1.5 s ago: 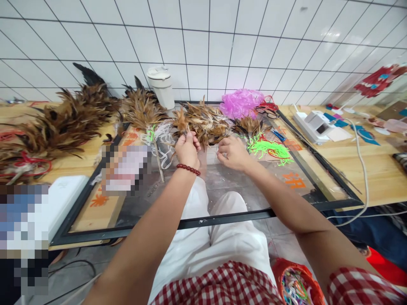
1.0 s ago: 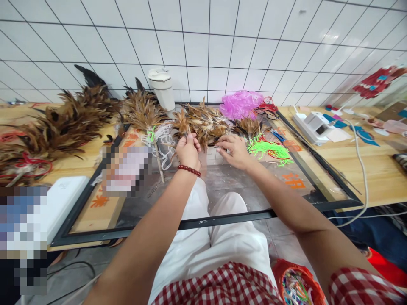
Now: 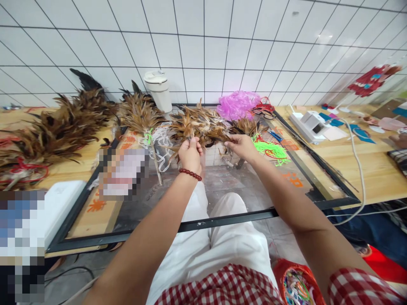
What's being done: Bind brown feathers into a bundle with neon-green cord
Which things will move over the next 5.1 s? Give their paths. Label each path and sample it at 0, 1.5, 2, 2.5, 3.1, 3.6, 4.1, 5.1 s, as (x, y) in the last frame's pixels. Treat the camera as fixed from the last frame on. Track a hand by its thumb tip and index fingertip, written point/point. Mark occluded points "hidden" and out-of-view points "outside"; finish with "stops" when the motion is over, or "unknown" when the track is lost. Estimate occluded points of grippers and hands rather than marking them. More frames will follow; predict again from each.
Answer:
bundle of brown feathers: (187, 130) (216, 137) (209, 134) (219, 137) (220, 134) (212, 134) (226, 139) (216, 132)
left hand: (197, 135)/(198, 140) (219, 145)/(218, 153) (216, 141)/(216, 145) (225, 150)/(222, 156) (225, 150)/(225, 153) (218, 144)/(219, 147) (228, 154)/(231, 155) (220, 143)/(220, 150)
right hand: (225, 144)/(223, 146) (217, 145)/(220, 145) (214, 154)/(216, 128) (226, 152)/(222, 154) (218, 144)/(220, 147) (215, 152)/(214, 140) (220, 150)/(225, 151) (218, 149)/(215, 147)

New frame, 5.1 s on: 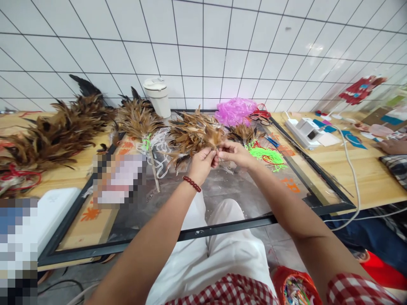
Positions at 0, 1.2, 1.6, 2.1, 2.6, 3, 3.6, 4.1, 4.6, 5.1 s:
bundle of brown feathers: (214, 139) (196, 138) (200, 140) (202, 140) (200, 138) (212, 141) (215, 142) (213, 143) (210, 140) (197, 139)
left hand: (219, 149)/(218, 157) (201, 147)/(204, 151) (205, 148)/(207, 152) (208, 149)/(211, 153) (204, 146)/(207, 151) (212, 150)/(215, 155) (217, 153)/(219, 156) (217, 151)/(217, 157) (212, 147)/(211, 153) (202, 146)/(205, 150)
right hand: (217, 155)/(213, 153) (226, 152)/(228, 152) (222, 150)/(223, 149) (217, 151)/(217, 151) (221, 148)/(219, 147) (220, 148)/(220, 146) (215, 152)/(216, 152) (222, 143)/(223, 145) (219, 152)/(218, 148) (216, 155)/(218, 152)

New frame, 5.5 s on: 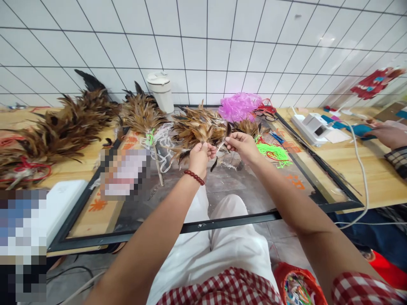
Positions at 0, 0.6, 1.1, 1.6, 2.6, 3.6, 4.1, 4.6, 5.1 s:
bundle of brown feathers: (203, 135) (210, 135) (211, 134) (223, 139) (214, 135) (220, 148) (207, 148) (215, 149) (214, 149)
left hand: (208, 142)/(211, 147) (209, 144)/(211, 147) (215, 142)/(215, 149) (229, 150)/(224, 159) unknown
right hand: (224, 139)/(228, 141) (217, 145)/(221, 145) (228, 137)/(229, 135) (226, 152)/(227, 155) (221, 143)/(224, 140) (217, 143)/(220, 150) (222, 143)/(216, 135) (221, 146)/(212, 130) (223, 145)/(213, 132)

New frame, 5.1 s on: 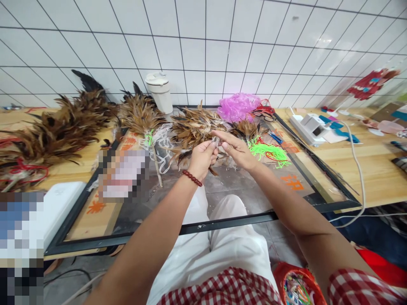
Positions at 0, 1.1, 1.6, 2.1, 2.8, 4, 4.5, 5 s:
bundle of brown feathers: (214, 150) (216, 153) (215, 155) (214, 154) (213, 154) (211, 155) (205, 151) (209, 153)
neon-green cord: hidden hidden hidden hidden (257, 136) (231, 139) (218, 140) (218, 151)
left hand: (220, 141)/(217, 149) (227, 145)/(223, 153) (227, 148)/(224, 156) (222, 142)/(220, 151) (219, 142)/(218, 150) (217, 139)/(215, 147) (208, 133)/(208, 142) (215, 143)/(216, 149)
right hand: (223, 145)/(212, 132) (221, 143)/(217, 143) (218, 143)/(214, 145) (260, 144)/(251, 145) (262, 126)/(261, 123) (244, 129)/(246, 124) (252, 139)/(252, 140) (222, 156)/(222, 158)

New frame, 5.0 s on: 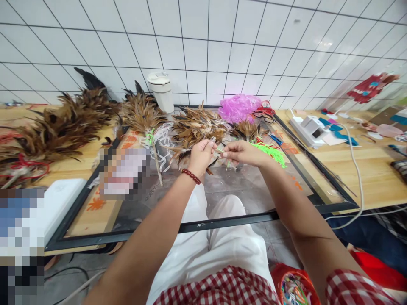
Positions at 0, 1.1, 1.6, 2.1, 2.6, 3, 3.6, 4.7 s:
neon-green cord: (218, 151) (215, 148) (206, 138) (201, 139) (216, 143) (213, 145) (233, 138) (225, 144)
right hand: (222, 156)/(222, 158) (222, 156)/(219, 159) (224, 144)/(220, 135) (217, 147)/(216, 150) (225, 140)/(228, 144) (227, 138)/(227, 141) (233, 133)/(233, 133) (228, 135)/(223, 136)

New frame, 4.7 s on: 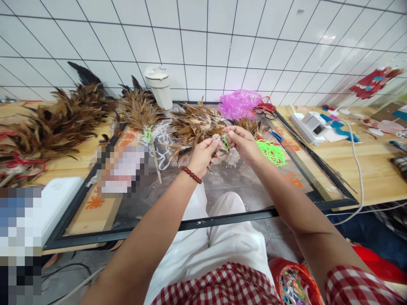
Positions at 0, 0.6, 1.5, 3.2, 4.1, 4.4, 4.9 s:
bundle of brown feathers: (214, 147) (208, 145) (219, 163) hidden (211, 151) (210, 150) (214, 151)
neon-green cord: (225, 141) (223, 131) (226, 151) (208, 139) (213, 141) (210, 137) (217, 133)
left hand: (223, 140)/(220, 147) (216, 135)/(215, 140) (233, 160)/(233, 166) unknown
right hand: (228, 132)/(223, 133) (239, 123)/(234, 124) (225, 149)/(224, 151) (215, 149)/(220, 152) (219, 149)/(219, 141) (211, 150)/(212, 144) (219, 138)/(221, 140)

